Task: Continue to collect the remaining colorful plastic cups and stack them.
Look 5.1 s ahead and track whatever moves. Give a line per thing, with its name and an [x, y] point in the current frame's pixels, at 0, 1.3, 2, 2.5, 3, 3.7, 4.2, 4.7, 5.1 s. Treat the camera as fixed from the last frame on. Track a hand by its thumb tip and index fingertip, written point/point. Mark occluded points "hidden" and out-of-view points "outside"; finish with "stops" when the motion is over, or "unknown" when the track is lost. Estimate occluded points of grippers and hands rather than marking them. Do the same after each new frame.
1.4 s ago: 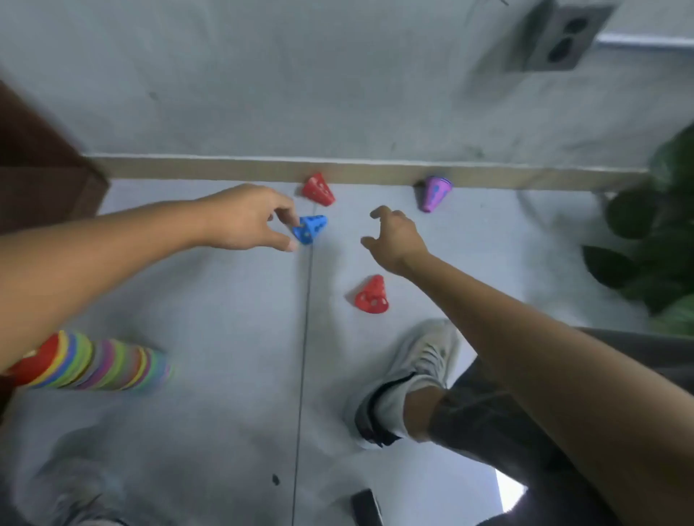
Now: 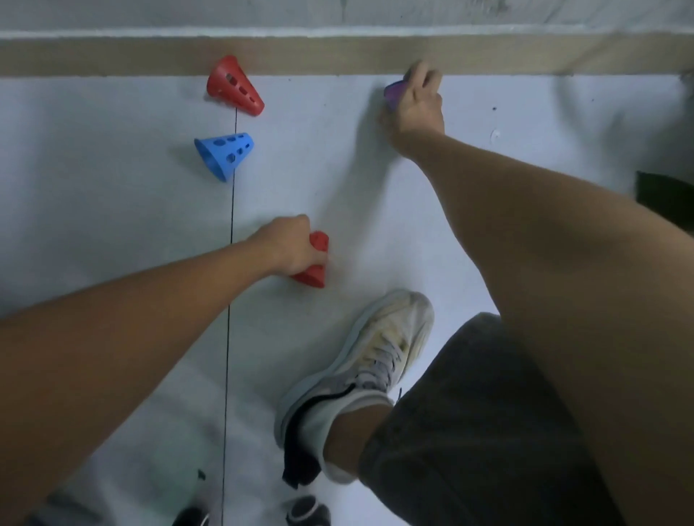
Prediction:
red plastic cup: [314, 260] outside outside outside outside hidden hidden hidden hidden
purple plastic cup: [396, 94] outside outside outside outside outside outside stops
left hand: [332, 257]/[305, 243] outside outside outside outside outside outside outside [122, 195]/[115, 194]
right hand: [398, 110]/[411, 82] outside outside outside outside outside [32, 197]/[47, 176] [101, 170]/[94, 139] [210, 113]/[216, 87]

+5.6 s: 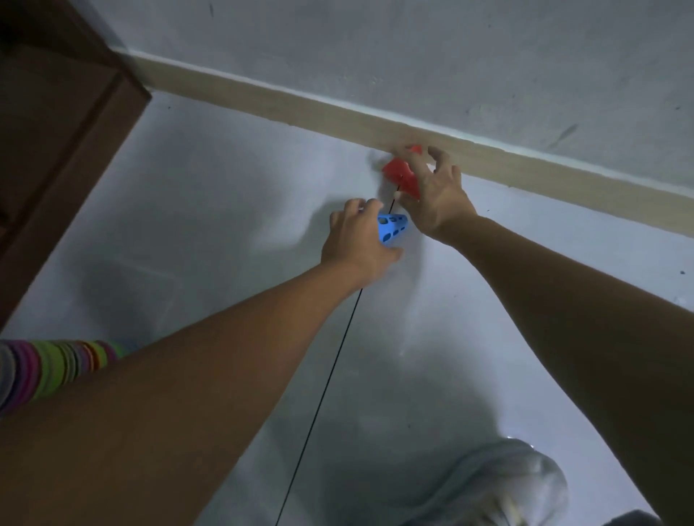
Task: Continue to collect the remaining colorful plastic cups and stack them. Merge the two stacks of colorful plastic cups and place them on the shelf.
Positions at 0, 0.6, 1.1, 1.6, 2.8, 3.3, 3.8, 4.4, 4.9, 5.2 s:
blue plastic cup: [388, 227] [326, 225] outside hidden outside hidden hidden hidden hidden hidden
red plastic cup: [403, 171] [377, 175] [254, 144] outside outside outside outside outside outside hidden
shorter stack of colorful cups: [49, 369] [49, 369] [49, 369] [49, 369] [49, 369] [37, 381] [42, 376] [65, 373] outside outside
left hand: [399, 250]/[380, 208] [340, 253]/[309, 224] [88, 198]/outside unknown
right hand: [404, 193]/[403, 151] [384, 190]/[380, 157] [251, 175]/[250, 84] outside outside [2, 372]/outside [124, 345]/[148, 335] [61, 350]/[117, 347] outside/[19, 319] outside

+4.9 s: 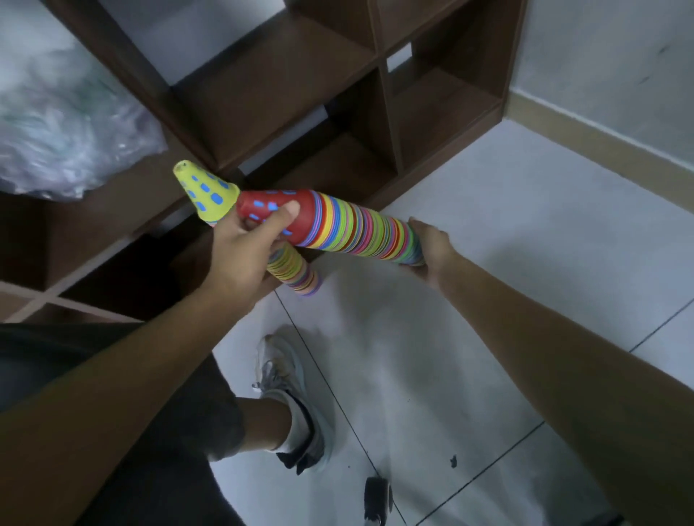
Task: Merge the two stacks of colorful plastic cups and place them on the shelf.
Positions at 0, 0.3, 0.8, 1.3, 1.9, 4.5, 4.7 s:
red plastic cup: [276, 214] [206, 127] outside outside outside outside outside
shorter stack of colorful cups: [362, 232] [325, 182] [152, 110] [60, 86] [161, 145] outside outside
taller yellow-topped stack of colorful cups: [271, 255] [271, 255] [271, 255] [271, 255] [263, 252] [155, 274] [178, 259]
left hand: [294, 210]/[286, 203] [217, 119]/[214, 118] outside outside outside outside outside
right hand: [408, 221]/[412, 232] [379, 198]/[374, 205] [216, 163]/[205, 164] [144, 125]/[141, 134] [221, 157]/[220, 190] unknown

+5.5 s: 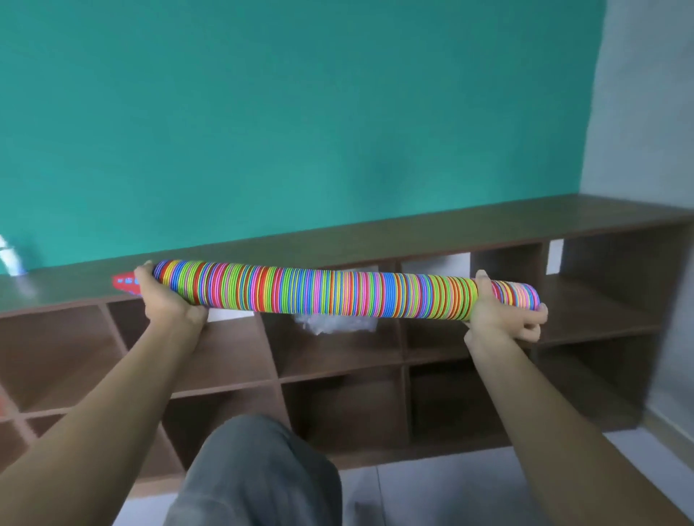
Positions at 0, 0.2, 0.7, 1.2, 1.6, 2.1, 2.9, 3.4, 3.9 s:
red plastic cup: [130, 282] [150, 262] [188, 227] [199, 239] [193, 246] [218, 235] [217, 231] [213, 231] [202, 239]
shorter stack of colorful cups: [239, 287] [253, 259] [264, 227] [270, 243] [272, 243] [278, 232] [276, 223] [276, 222] [269, 225]
taller yellow-topped stack of colorful cups: [418, 296] [426, 249] [398, 209] [384, 226] [384, 226] [389, 218] [370, 210] stops
left hand: [154, 255]/[171, 265] [168, 236]/[185, 249] [195, 214]/[204, 230] [201, 232]/[191, 258] [238, 226]/[210, 222] [296, 240]/[271, 227] [291, 230]/[265, 212] [287, 229]/[257, 209] [241, 237]/[203, 229]
right hand: [481, 269]/[538, 302] [484, 217]/[547, 242] [440, 179]/[487, 193] [418, 197]/[463, 203] [398, 202]/[432, 194] [375, 225]/[399, 206] [361, 218]/[383, 194] [338, 223]/[353, 196] [298, 233]/[310, 211]

